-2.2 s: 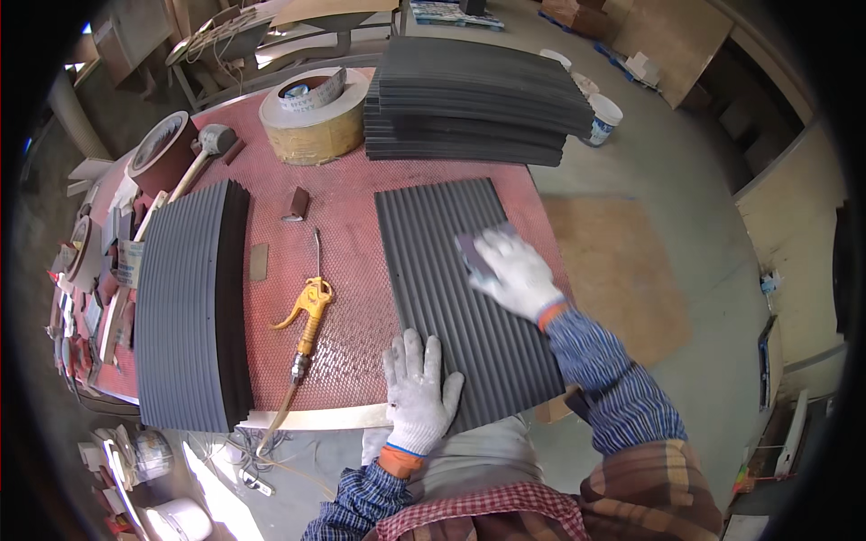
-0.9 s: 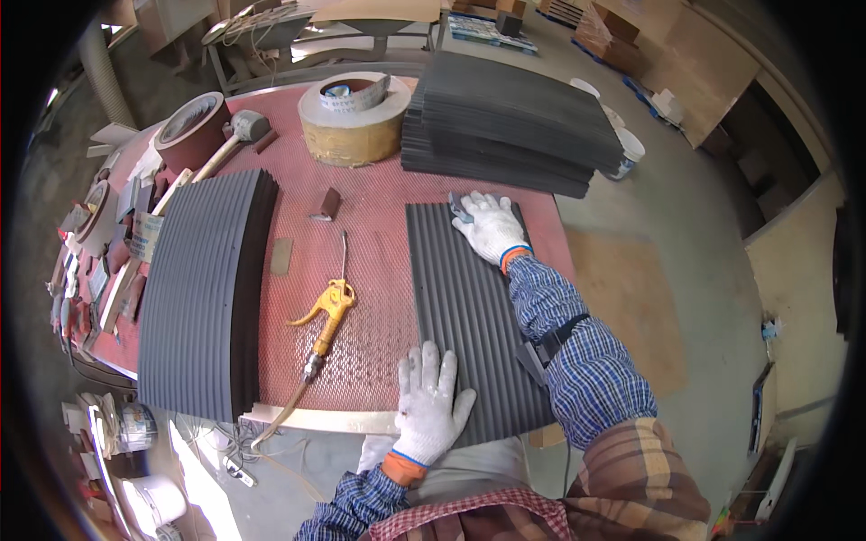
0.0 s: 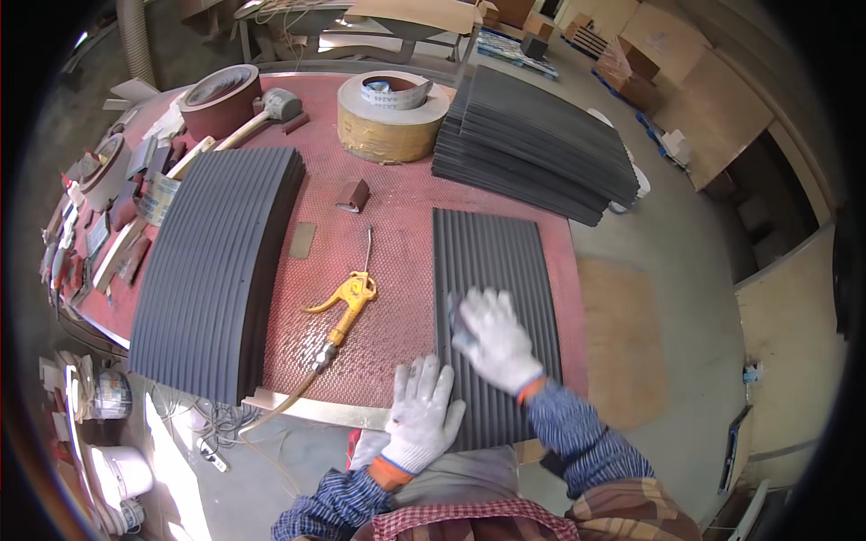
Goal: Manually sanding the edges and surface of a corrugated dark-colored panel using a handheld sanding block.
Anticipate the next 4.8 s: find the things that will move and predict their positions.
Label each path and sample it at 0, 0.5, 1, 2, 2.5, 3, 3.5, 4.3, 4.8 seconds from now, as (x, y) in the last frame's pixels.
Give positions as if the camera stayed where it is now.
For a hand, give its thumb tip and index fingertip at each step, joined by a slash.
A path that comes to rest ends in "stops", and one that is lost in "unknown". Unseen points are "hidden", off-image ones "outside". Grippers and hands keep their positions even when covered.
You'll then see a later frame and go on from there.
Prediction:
purple-gray sandpaper pad: (461, 321) (452, 225) (444, 223) (442, 273) (441, 245) (484, 220) (517, 260) (501, 238) (477, 321)
left hand: (462, 406)/(450, 369) (459, 412)/(455, 377) (460, 416)/(458, 385) (448, 415)/(447, 393) (462, 383)/(457, 355) (455, 362)/(454, 328) (453, 354)/(451, 322) (449, 355)/(450, 326) (442, 426)/(443, 395)
right hand: (457, 334)/(466, 298) (450, 238)/(459, 221) (435, 237)/(442, 219) (439, 291)/(447, 262) (436, 263)/(444, 236) (483, 227)/(497, 215) (515, 279)/(524, 258) (500, 255)/(506, 238) (475, 339)/(480, 306)

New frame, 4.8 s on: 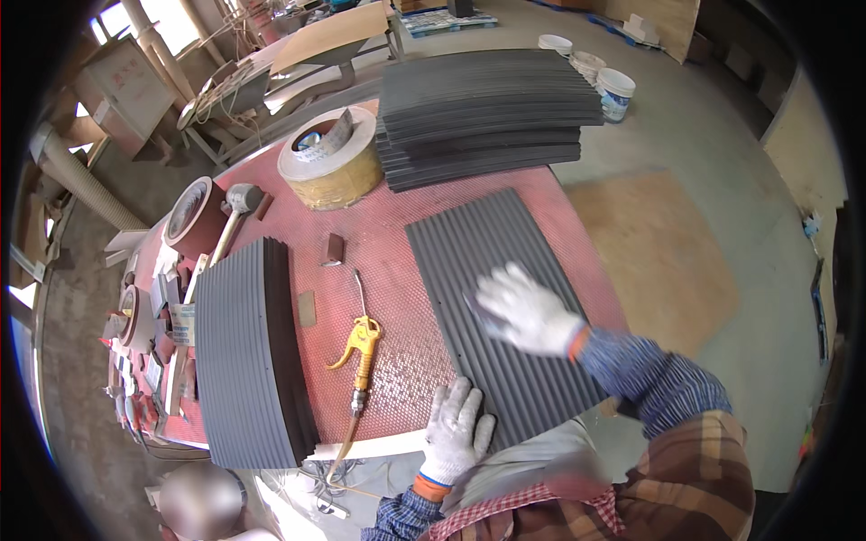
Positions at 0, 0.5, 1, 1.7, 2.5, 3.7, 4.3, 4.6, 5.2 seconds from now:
dark corrugated panel: (501, 311) (504, 306) (494, 309) (524, 316) (502, 346) (501, 333) (502, 332) (510, 338) (508, 339)
purple-gray sandpaper pad: (484, 310) (469, 358) (596, 423) (615, 392) (431, 275) (532, 318) (528, 298) (501, 217) (501, 273)
left hand: (488, 420)/(476, 393) (448, 389)/(446, 369) (433, 237)/(415, 215) (438, 260)/(412, 239) (564, 463)/(567, 420) (548, 427)/(556, 392) (552, 429)/(563, 393) (558, 431)/(569, 396) (559, 433)/(569, 397)
right hand: (489, 327)/(482, 294) (473, 370)/(462, 342) (632, 401)/(601, 398) (642, 382)/(626, 363) (428, 292)/(441, 277) (534, 328)/(535, 295) (530, 308)/(529, 278) (505, 238)/(508, 216) (505, 290)/(508, 263)

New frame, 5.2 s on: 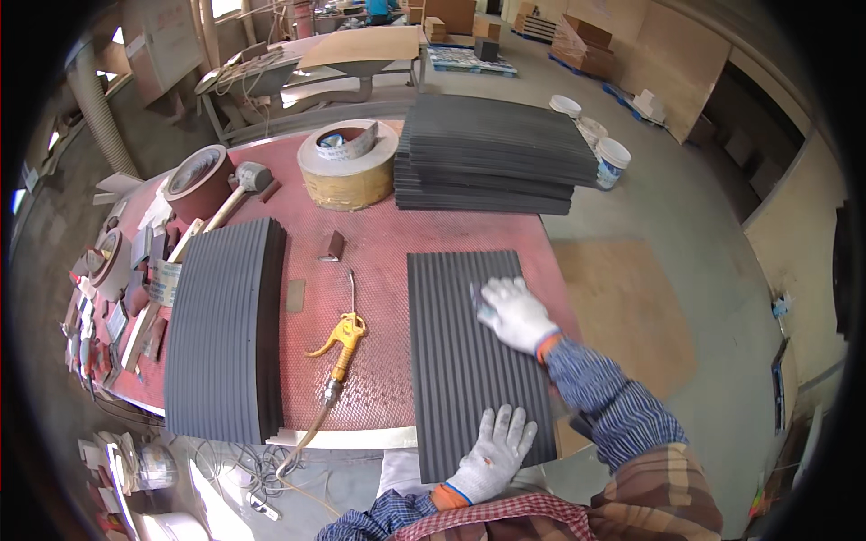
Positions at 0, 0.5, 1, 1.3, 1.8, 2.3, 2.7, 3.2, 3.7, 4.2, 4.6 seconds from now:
dark corrugated panel: (479, 361) (477, 353) (484, 350) (477, 353) (478, 348) (487, 349) (484, 344) (479, 348) (491, 354) (481, 358) (478, 348)
purple-gray sandpaper pad: (482, 302) (480, 356) (465, 271) (455, 332) (440, 331) (427, 248) (429, 361) (412, 342) (426, 249) (436, 308) (445, 314)
left hand: (516, 454)/(529, 421) (517, 448)/(530, 414) (520, 444)/(535, 414) (522, 449)/(537, 417) (526, 445)/(537, 417) (534, 444)/(546, 414) (533, 449)/(541, 420) (532, 447)/(533, 430) (534, 444)/(544, 415) (525, 452)/(539, 420) (525, 442)/(535, 412)
right hand: (483, 317)/(489, 294) (481, 363)/(483, 336) (462, 291)/(466, 273) (461, 338)/(460, 315) (446, 344)/(444, 317) (425, 268)/(431, 253) (443, 368)/(429, 339) (422, 355)/(421, 331) (419, 267)/(426, 247) (442, 320)/(441, 296) (449, 329)/(450, 305)

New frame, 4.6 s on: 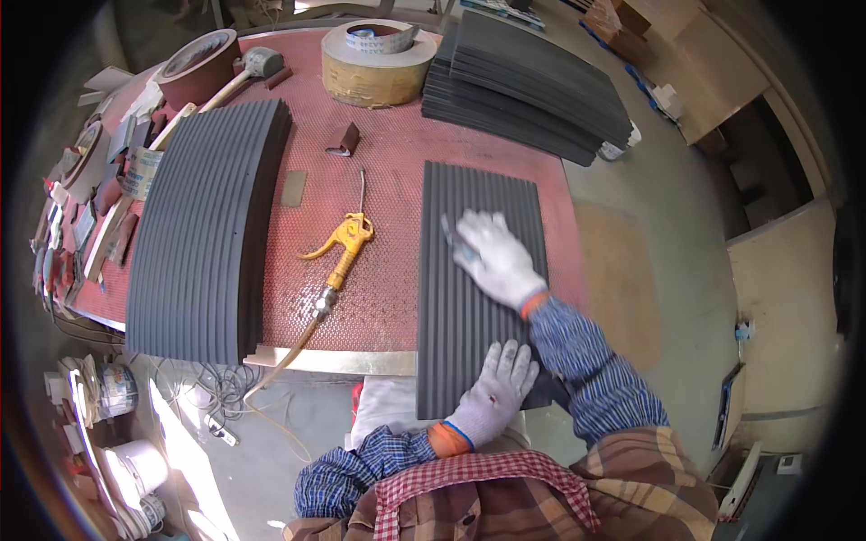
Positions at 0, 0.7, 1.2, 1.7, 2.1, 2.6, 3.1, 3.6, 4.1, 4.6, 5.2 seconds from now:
dark corrugated panel: (483, 284) (482, 291) (482, 296) (474, 297) (471, 297) (459, 293) (471, 291) (478, 293) stops
purple-gray sandpaper pad: (457, 241) (471, 240) (490, 182) (501, 290) (395, 196) (453, 191) (505, 205) (508, 178) (510, 181) (506, 261) (455, 297)
left hand: (516, 393)/(530, 362) (510, 399)/(529, 368) (512, 412)/(537, 384) (498, 407)/(526, 375) (498, 414)/(516, 391) (502, 407)/(524, 378) (504, 400)/(525, 369) (507, 401)/(527, 372) stops
right hand: (459, 257)/(465, 232) (475, 259)/(481, 234) (489, 198)/(492, 181) (506, 294)/(514, 274) (399, 202)/(411, 184) (454, 204)/(469, 190) (496, 226)/(508, 204) (500, 193)/(509, 182) (506, 195)/(515, 183) (499, 280)/(508, 244) (456, 314)/(453, 277)

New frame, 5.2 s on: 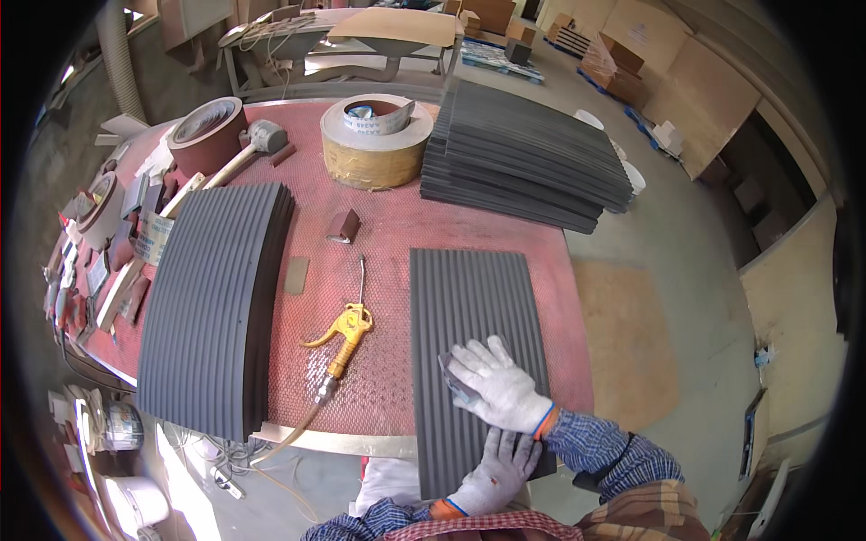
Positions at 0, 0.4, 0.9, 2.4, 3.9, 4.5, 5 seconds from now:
dark corrugated panel: (480, 365) (484, 370) (478, 373) (481, 374) (205, 421) (184, 322) (174, 428)
purple-gray sandpaper pad: (455, 376) (423, 263) (487, 332) (418, 315) (567, 357) stops
left hand: (514, 471)/(535, 442) (519, 470)/(537, 444) (515, 479)/(538, 452) (430, 468)/(428, 474) (144, 421)/(157, 388) (127, 365)/(142, 352) (179, 397)/(185, 400)
right hand: (456, 393)/(452, 357) (417, 284)/(420, 259) (491, 357)/(485, 328) (422, 333)/(416, 301) (556, 371)/(575, 349) stops

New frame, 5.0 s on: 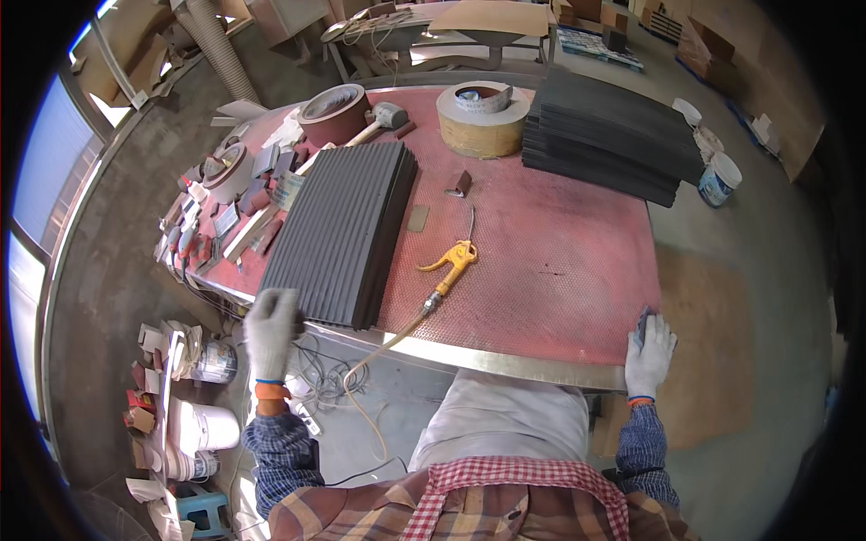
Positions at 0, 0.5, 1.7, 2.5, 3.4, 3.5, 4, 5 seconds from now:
yellow air blow gun: (460, 258) (455, 256) (251, 375) (316, 320) (293, 204) (301, 225) (258, 360) (386, 341)
left hand: (300, 295)/(303, 302) (454, 272)/(442, 248) (269, 387)/(250, 372) (325, 337)/(306, 326) (297, 213)/(291, 211) (308, 241)/(293, 232) (277, 370)/(253, 364) (404, 353)/(379, 345)

